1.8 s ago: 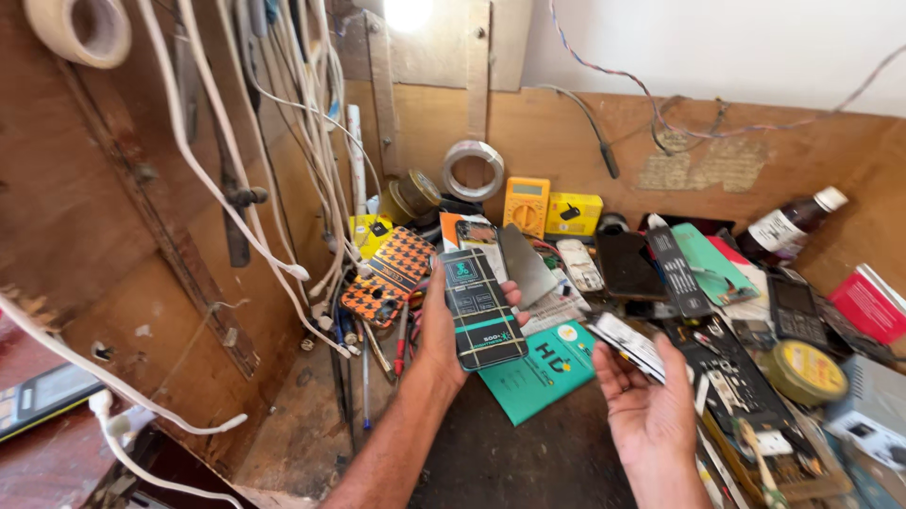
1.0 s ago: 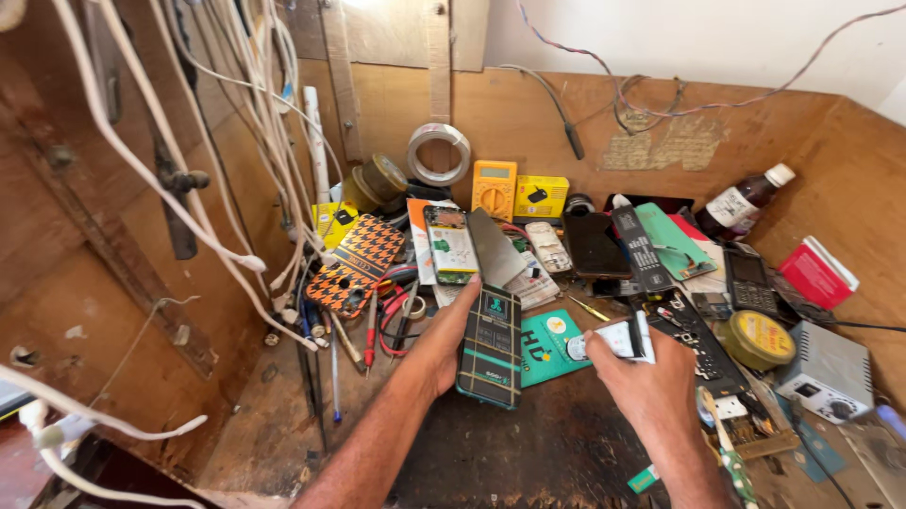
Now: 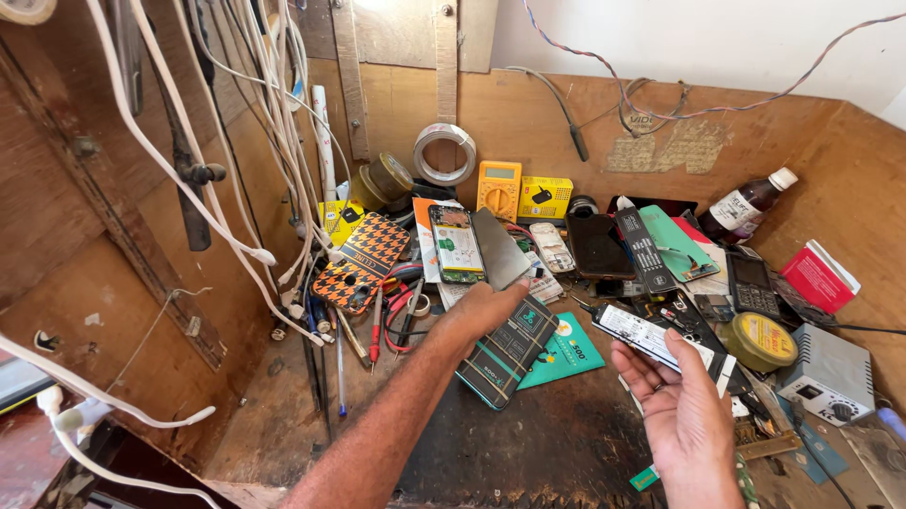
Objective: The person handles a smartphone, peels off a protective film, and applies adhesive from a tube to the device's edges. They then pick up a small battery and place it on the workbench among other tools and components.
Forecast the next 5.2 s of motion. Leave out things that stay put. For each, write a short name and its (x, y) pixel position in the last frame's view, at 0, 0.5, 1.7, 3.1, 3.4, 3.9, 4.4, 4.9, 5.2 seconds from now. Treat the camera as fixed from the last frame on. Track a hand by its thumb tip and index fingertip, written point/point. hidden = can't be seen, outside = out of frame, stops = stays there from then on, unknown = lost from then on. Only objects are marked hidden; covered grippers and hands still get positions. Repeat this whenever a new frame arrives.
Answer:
smartphone wrapped in rubber bands: (507, 351) (487, 369) stops
adhesive tube: (662, 346) (625, 336) (284, 314) (400, 330) (406, 330) (408, 330) (412, 330) (422, 332) (435, 324)
left hand: (524, 285)/(505, 309) (508, 290)/(507, 310) (321, 304)/(316, 296) (423, 334)/(401, 324) (426, 334)/(408, 327) (426, 341)/(404, 330) (430, 341)/(411, 326) (437, 346)/(423, 330) (447, 336)/(433, 322)
right hand: (672, 337)/(656, 335) (647, 335)/(622, 329) (327, 399)/(346, 388) (452, 308)/(451, 298) (477, 287)/(470, 283) (461, 291)/(456, 291) (464, 292)/(460, 292) (473, 296)/(468, 295) (486, 291)/(481, 291)

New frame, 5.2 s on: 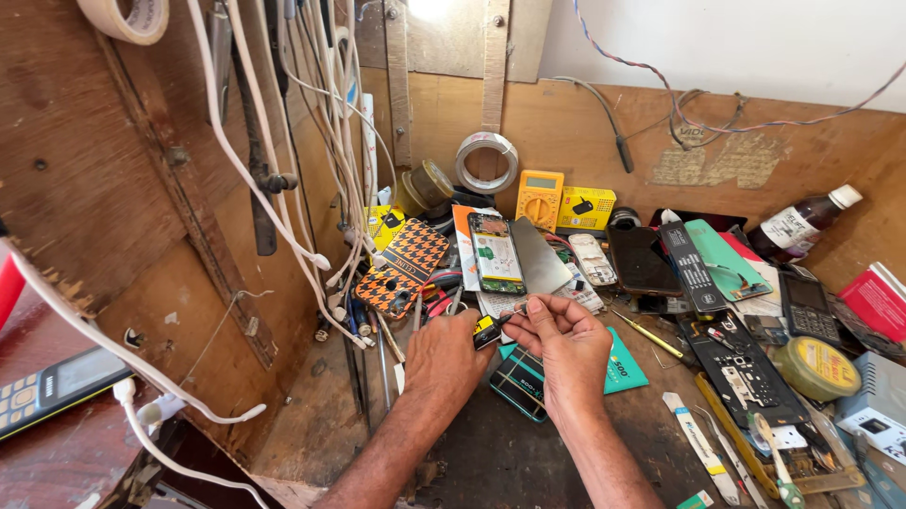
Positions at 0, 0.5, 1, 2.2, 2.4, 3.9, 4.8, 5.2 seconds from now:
adhesive tube: (481, 331) (492, 330) (491, 331) (496, 332) (497, 333) (530, 328) stops
left hand: (493, 344)/(478, 329) (503, 344)/(490, 326) (502, 345)/(491, 324) (499, 347)/(487, 332) (500, 347)/(488, 333) (536, 340)/(521, 329) stops
right hand: (535, 301)/(528, 300) (546, 304)/(540, 301) (547, 308)/(540, 304) (551, 310)/(544, 306) (552, 312)/(546, 308) (590, 312)/(583, 309) (579, 313)/(573, 309) (589, 312)/(581, 307)

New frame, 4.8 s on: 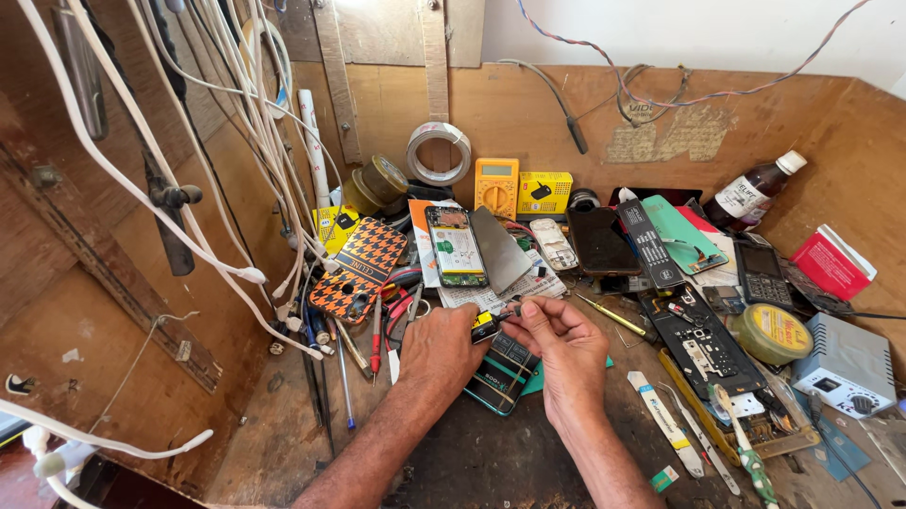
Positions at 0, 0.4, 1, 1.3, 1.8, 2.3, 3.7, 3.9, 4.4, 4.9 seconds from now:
adhesive tube: (481, 325) (478, 327) (471, 331) (471, 331) (471, 333) (470, 334) (533, 302) (595, 328) (598, 343) (457, 312)
left hand: (489, 339)/(473, 326) (490, 340)/(472, 326) (481, 341)/(466, 324) (482, 343)/(467, 325) (483, 344)/(467, 324) (483, 345)/(467, 328) (529, 322)/(513, 288) (576, 341)/(574, 323) (578, 351)/(590, 333) (476, 335)/(452, 318)
right hand: (531, 304)/(526, 300) (540, 303)/(533, 298) (531, 306)/(524, 303) (529, 306)/(522, 303) (528, 309)/(521, 306) (528, 309)/(521, 306) (633, 309)/(626, 307) (667, 325)/(658, 323) (696, 339)/(688, 337) (577, 362)/(574, 354)

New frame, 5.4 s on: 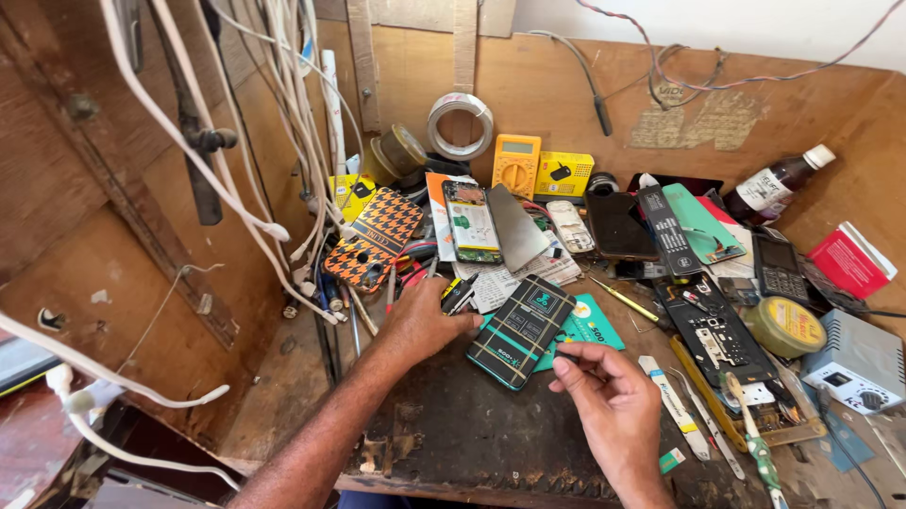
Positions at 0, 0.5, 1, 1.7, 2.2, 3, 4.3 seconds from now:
adhesive tube: (454, 294) (448, 303) (447, 305) (446, 305) (446, 306) (446, 306) (437, 312)
left hand: (478, 322)/(452, 303) (469, 336)/(442, 309) (466, 341)/(443, 311) (467, 340)/(441, 309) (469, 340)/(441, 306) (468, 340)/(442, 309) (458, 317)/(440, 305)
right hand: (559, 367)/(561, 350) (530, 378)/(526, 365) (511, 379)/(509, 365) (512, 380)/(510, 366) (507, 377)/(505, 364) (516, 380)/(516, 367) (498, 300)/(487, 293)

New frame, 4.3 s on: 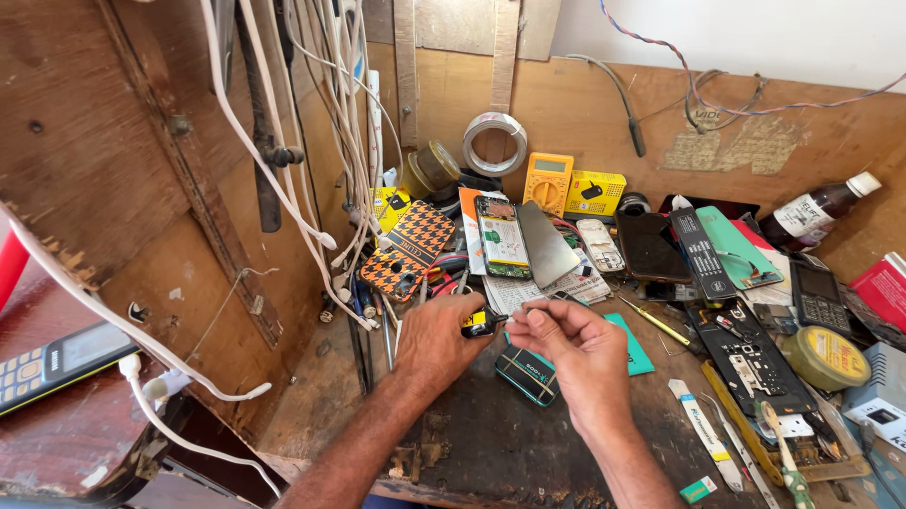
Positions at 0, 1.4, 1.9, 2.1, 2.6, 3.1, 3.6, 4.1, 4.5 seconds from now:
adhesive tube: (474, 322) (486, 281) (492, 278) (491, 282) (488, 286) (488, 286) (488, 286) (485, 292) (484, 295)
left hand: (494, 328)/(477, 316) (492, 287)/(486, 264) (494, 287)/(489, 267) (491, 290)/(486, 268) (488, 292)/(484, 275) (487, 293)/(483, 275) (486, 296)/(484, 275) stops
right hand: (535, 314)/(524, 307) (542, 269)/(531, 270) (542, 268)/(532, 270) (539, 272)/(530, 274) (535, 277)/(526, 277) (536, 277)/(526, 279) (534, 277)/(524, 279) (532, 281)/(524, 283) (530, 286)/(522, 285)

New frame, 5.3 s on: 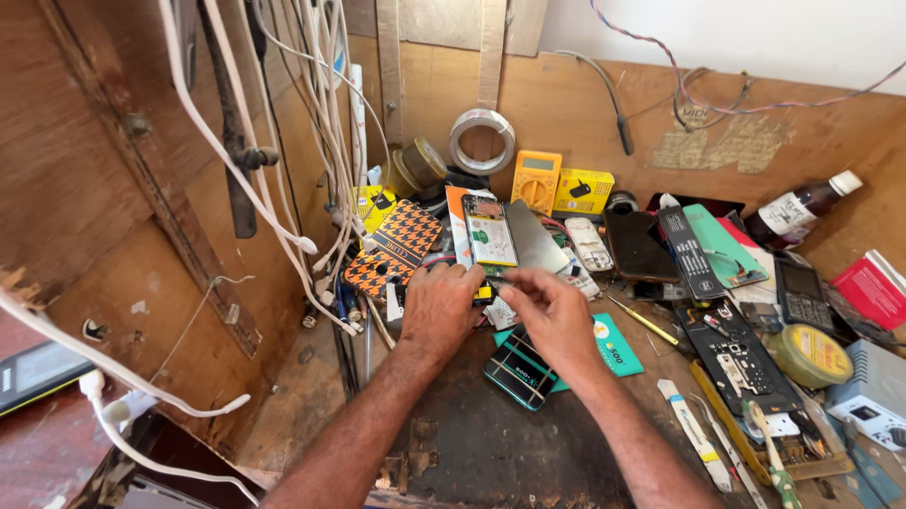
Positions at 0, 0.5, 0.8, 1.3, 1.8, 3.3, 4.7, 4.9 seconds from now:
adhesive tube: (480, 294) (529, 276) (574, 275) (603, 271) (608, 277) (700, 312) (607, 244) (619, 256)
long black cardboard box: (689, 252) (689, 252) (689, 252) (689, 252) (689, 252) (625, 257) (556, 267) (558, 264)
left hand: (478, 306)/(475, 285) (535, 293)/(520, 272) (574, 291)/(562, 276) (582, 285)/(578, 272) (641, 204)/(607, 218) (675, 254)/(634, 215) (534, 244)/(527, 237) (544, 237)/(537, 229)
right hand: (508, 291)/(508, 287) (554, 270)/(558, 286) (602, 284)/(615, 288) (621, 265)/(629, 292) (633, 268)/(627, 254) (651, 320)/(680, 309) (560, 256)/(564, 255) (582, 252)/(592, 247)

